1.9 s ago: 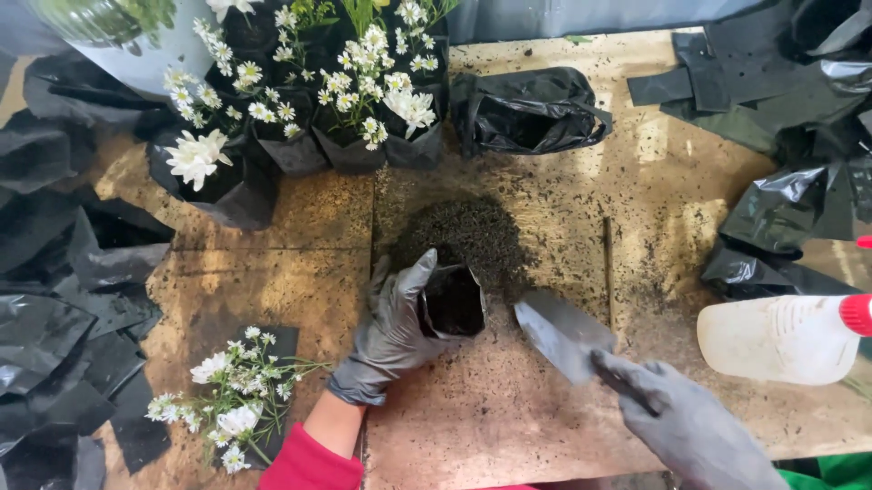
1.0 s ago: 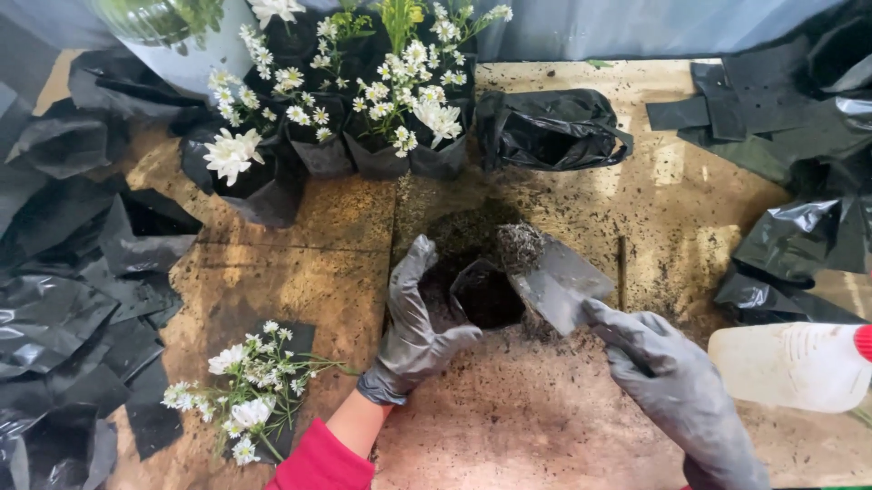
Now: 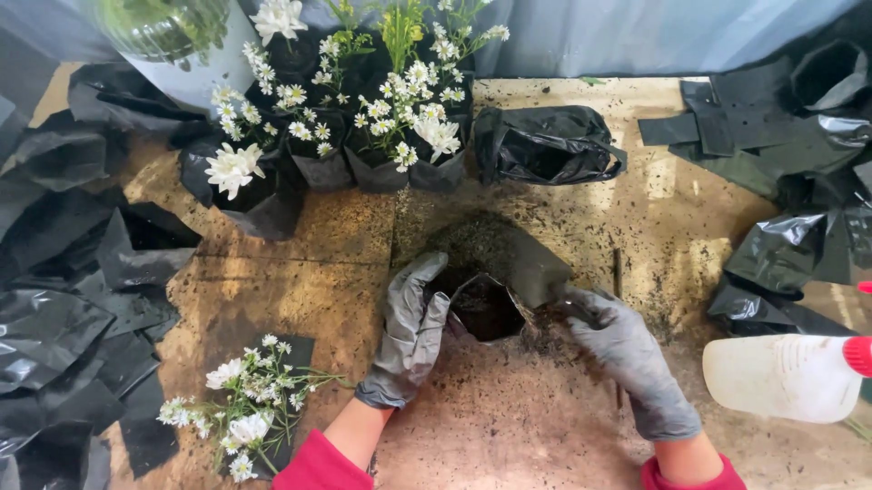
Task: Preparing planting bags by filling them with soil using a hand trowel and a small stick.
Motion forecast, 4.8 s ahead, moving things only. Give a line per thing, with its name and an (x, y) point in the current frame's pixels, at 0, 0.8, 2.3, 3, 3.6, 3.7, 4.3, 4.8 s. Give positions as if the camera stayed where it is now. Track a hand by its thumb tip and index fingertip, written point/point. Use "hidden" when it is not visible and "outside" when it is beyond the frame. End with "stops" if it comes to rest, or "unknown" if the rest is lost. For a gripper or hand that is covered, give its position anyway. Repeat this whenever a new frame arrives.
metal hand trowel: (542, 276) (553, 320) (516, 289) stops
thin wooden stick: (617, 283) (617, 283) (682, 319) (502, 316) (526, 334) (485, 336) (490, 331) (480, 313)
left hand: (442, 293)/(439, 256) (482, 329)/(493, 261) (426, 298)/(431, 287) (465, 328)/(464, 322) (467, 332)/(471, 327) (462, 325)/(470, 324) (466, 332)/(467, 318) (467, 333)/(469, 328)
right hand: (568, 329)/(554, 297) (589, 369)/(570, 334) (739, 315)/(725, 314) (515, 309)/(513, 316) (559, 322)/(553, 328) (538, 318)/(538, 323) (524, 296)/(514, 321) (511, 305)/(502, 324)

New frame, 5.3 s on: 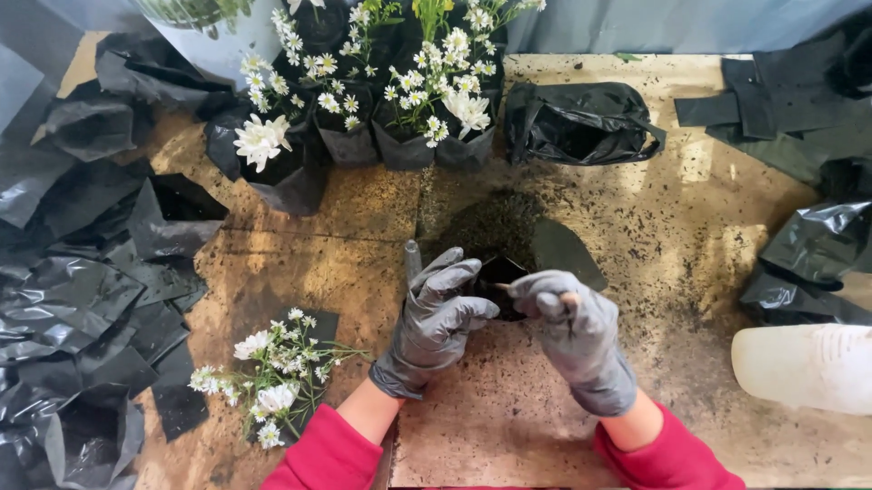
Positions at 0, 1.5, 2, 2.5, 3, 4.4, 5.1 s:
thin wooden stick: (515, 289) (548, 302) (557, 292) (557, 324) (547, 296) (538, 313) (530, 305)
left hand: (497, 314)/(499, 300) (505, 321)/(503, 314) (503, 340)/(485, 254) (495, 319)/(488, 258) (495, 323)/(490, 258) (504, 327)/(487, 253) (503, 324)/(487, 252)
right hand: (538, 281)/(529, 300) (570, 294)/(560, 301) (590, 305)/(573, 305) (613, 337)/(596, 334) (601, 324)/(579, 315) (581, 336)/(559, 336) (585, 326)/(559, 326)

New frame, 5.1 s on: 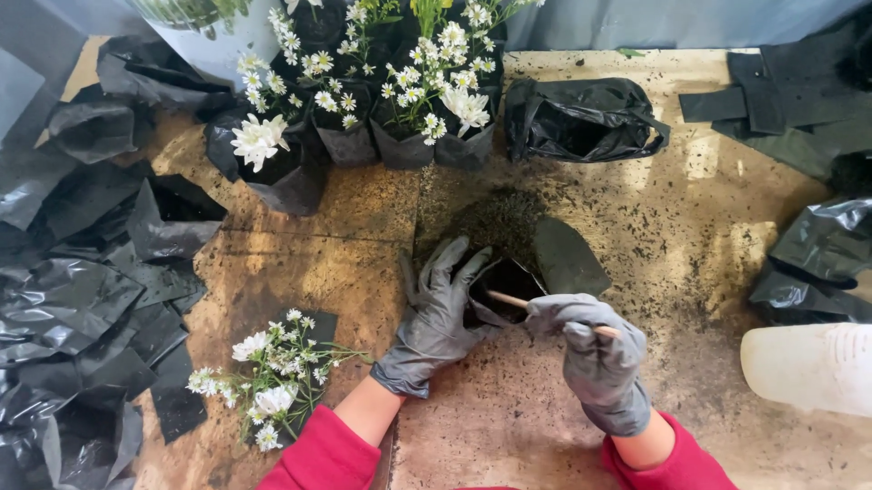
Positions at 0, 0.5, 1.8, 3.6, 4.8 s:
metal hand trowel: (572, 265) (572, 265) (602, 219) (645, 344) (593, 290)
thin wooden stick: (530, 306) (538, 318) hidden (639, 269) (639, 269)
left hand: (503, 326)/(487, 252) (509, 340)/(488, 259) (494, 339)/(506, 309) (465, 307)/(494, 281) (449, 308)/(474, 258)
right hand: (586, 328)/(560, 327) (599, 338)/(567, 335) (642, 284)/(632, 246) (743, 432)/(687, 362) (656, 344)/(652, 312)

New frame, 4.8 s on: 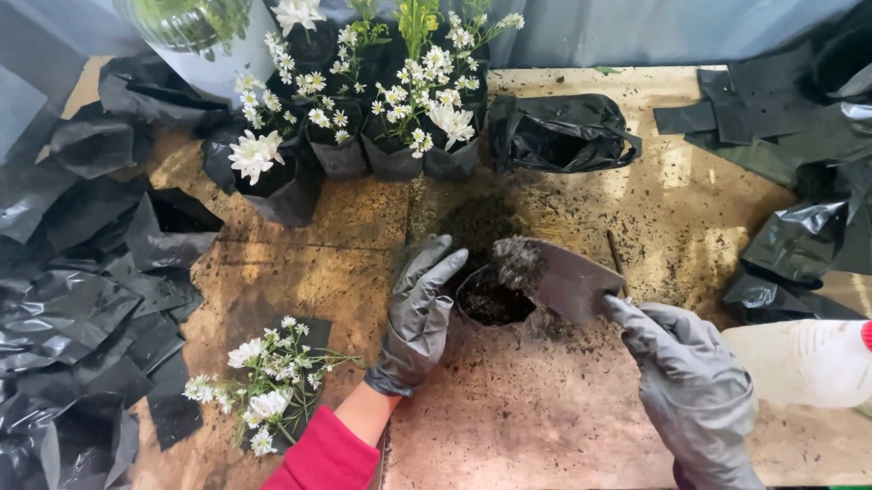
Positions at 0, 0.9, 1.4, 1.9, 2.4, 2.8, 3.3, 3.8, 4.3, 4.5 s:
metal hand trowel: (575, 284) (546, 214) (556, 252) (549, 286) (551, 261) stops
thin wooden stick: (616, 261) (616, 261) (616, 261) (616, 261) (616, 261) (616, 261) (616, 261) (630, 301) (734, 317) (565, 308)
left hand: (439, 302)/(463, 256) (440, 297)/(467, 274) (423, 288)/(456, 255) (443, 298)/(464, 255) (486, 316)/(506, 284) (471, 314)/(480, 303) (438, 286)/(470, 273) (451, 303)/(471, 287) (461, 308)/(477, 314) (462, 306)/(475, 313)
right hand: (636, 335)/(632, 306) (591, 266)/(580, 235) (583, 275)/(580, 263) (620, 321)/(616, 295) (594, 297)/(583, 279) (630, 290)/(625, 280) (669, 280)/(659, 261) (644, 358)/(663, 338) (829, 334)/(796, 337) (630, 288)/(634, 275)

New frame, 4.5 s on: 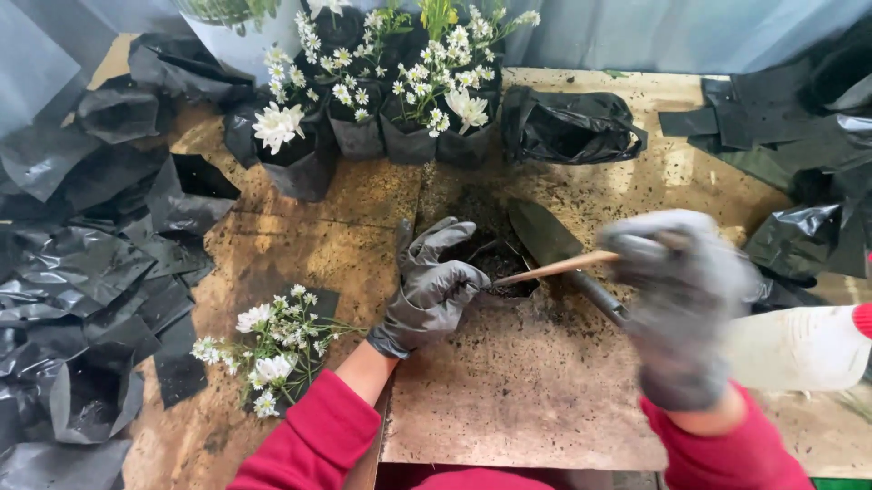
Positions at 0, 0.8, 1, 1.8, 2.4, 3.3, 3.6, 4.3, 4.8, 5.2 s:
thin wooden stick: (572, 264) (537, 237) (539, 240) (538, 262) (533, 248) (524, 250) (538, 261) (528, 278) (536, 252) (535, 247)
left hand: (469, 279)/(481, 286) (487, 291)/(494, 283) (502, 303)/(504, 280) (498, 291)/(495, 288) (464, 258)/(466, 240) (451, 263)/(475, 255) (447, 266)/(473, 260) (501, 302)/(501, 300) (505, 316)/(470, 223) (508, 311)/(479, 220)
right hand: (633, 254)/(637, 238) (545, 235)/(539, 234) (556, 231)/(552, 234) (531, 251)/(536, 258) (550, 241)/(546, 246) (534, 243)/(530, 248) (545, 251)/(544, 252) (546, 264)/(536, 260) (558, 250)/(553, 255) (553, 246)/(543, 249)

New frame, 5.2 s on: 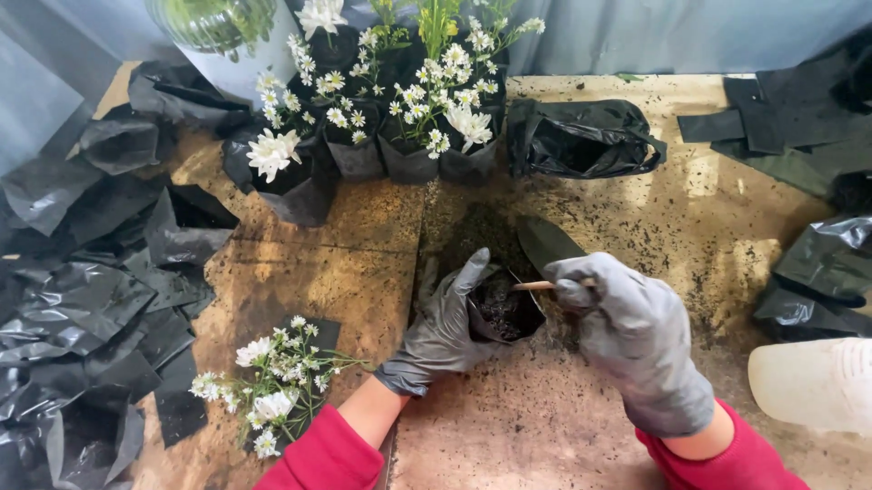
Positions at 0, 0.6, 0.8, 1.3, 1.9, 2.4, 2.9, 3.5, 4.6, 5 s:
thin wooden stick: (541, 286) (529, 285) (521, 291) (517, 310) (515, 292) (559, 290) (548, 314) (552, 308) (555, 297) (551, 292)
left hand: (518, 341)/(484, 244) (524, 349)/(484, 243) (522, 351)/(483, 252) (502, 320)/(496, 304) (506, 332)/(502, 315) (509, 337)/(515, 330) (505, 312)/(510, 304) (467, 293)/(476, 274) (470, 327)/(490, 326) (471, 332)/(490, 329)
right hand: (562, 277)/(552, 282) (539, 275)/(532, 281) (542, 284)/(536, 286) (532, 290)/(531, 300) (528, 280)/(524, 292) (578, 278)/(573, 285) (556, 292)/(554, 304) (583, 304)/(566, 310) (593, 279)/(586, 287) (587, 286)/(580, 292)

